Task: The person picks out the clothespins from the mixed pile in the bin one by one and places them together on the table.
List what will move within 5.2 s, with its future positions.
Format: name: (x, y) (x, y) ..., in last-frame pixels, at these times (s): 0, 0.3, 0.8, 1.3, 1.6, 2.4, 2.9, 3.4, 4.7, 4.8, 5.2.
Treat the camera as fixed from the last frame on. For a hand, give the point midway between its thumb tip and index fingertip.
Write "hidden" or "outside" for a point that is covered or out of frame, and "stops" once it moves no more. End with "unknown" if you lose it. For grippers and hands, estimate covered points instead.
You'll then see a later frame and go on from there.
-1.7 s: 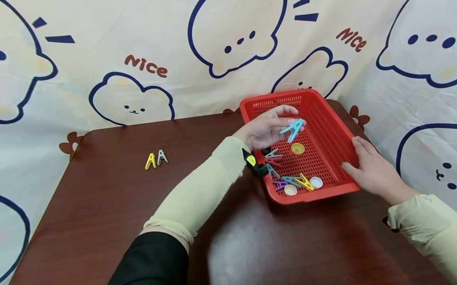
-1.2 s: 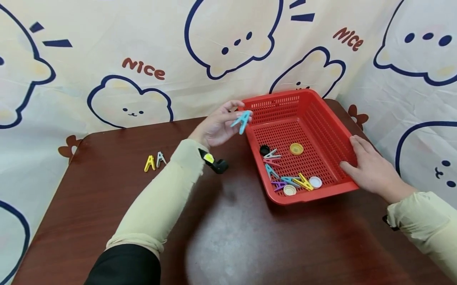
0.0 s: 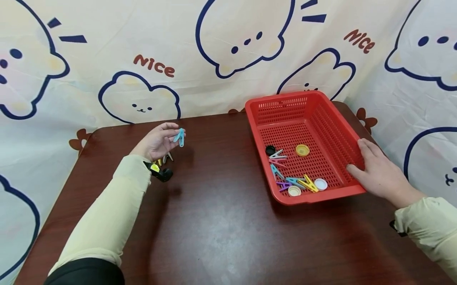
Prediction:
light blue clothespin: (181, 137) (177, 142) (177, 148) (177, 149) (177, 150) (179, 150) (179, 150) (180, 151) (176, 151) stops
left hand: (175, 128) (171, 133) (172, 137) (173, 139) (172, 141) (175, 138) (179, 131) (179, 141) (174, 121) (174, 115) (192, 103)

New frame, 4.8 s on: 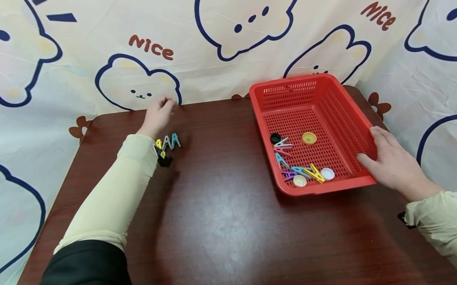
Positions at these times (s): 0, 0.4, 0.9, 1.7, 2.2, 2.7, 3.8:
left hand: (173, 102) (192, 90) (220, 79) (280, 70) (307, 104) (316, 121) (327, 171)

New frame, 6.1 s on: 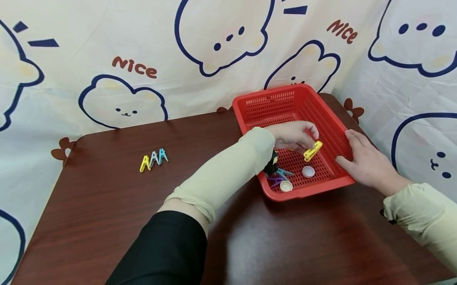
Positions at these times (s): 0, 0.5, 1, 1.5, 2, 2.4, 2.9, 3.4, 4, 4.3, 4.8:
yellow clothespin: (313, 151) (308, 126) (295, 115) (278, 116) (247, 115) (230, 112) (210, 117) (184, 128) (166, 140) (165, 146) (167, 148)
left hand: (311, 144) (304, 116) (290, 103) (272, 105) (241, 105) (224, 104) (203, 109) (176, 120) (160, 132) (160, 138) (162, 140)

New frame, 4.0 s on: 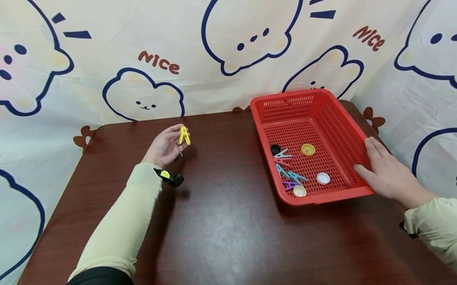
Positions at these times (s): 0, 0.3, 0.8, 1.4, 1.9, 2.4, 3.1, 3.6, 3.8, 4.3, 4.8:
yellow clothespin: (184, 135) (183, 142) (184, 144) (185, 146) (188, 148) (191, 150) hidden hidden hidden (189, 149) (189, 149)
left hand: (178, 128) (178, 134) (179, 136) (180, 138) (181, 139) (188, 142) (211, 119) (242, 112) (257, 112) (297, 131) (314, 152)

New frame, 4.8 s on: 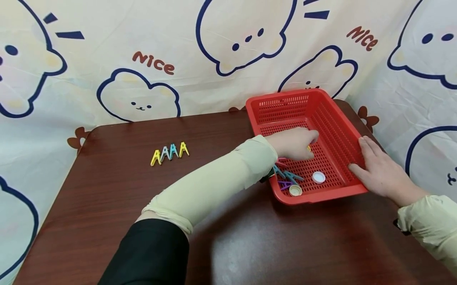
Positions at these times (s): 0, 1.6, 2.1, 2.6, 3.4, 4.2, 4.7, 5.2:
light blue clothespin: (293, 177) hidden hidden hidden (318, 129) (277, 129) (264, 140) (259, 142)
left hand: (310, 151) (300, 179) (309, 174) (305, 180) (319, 121) (276, 122) (260, 133) (255, 135)

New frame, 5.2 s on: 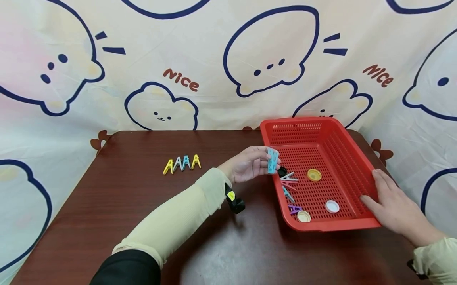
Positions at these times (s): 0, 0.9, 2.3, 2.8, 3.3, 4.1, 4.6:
light blue clothespin: (273, 161) (233, 154) (165, 158) (182, 154) (205, 149) (210, 150) (211, 156)
left hand: (270, 154) (228, 148) (158, 154) (177, 147) (201, 145) (206, 143) (209, 148)

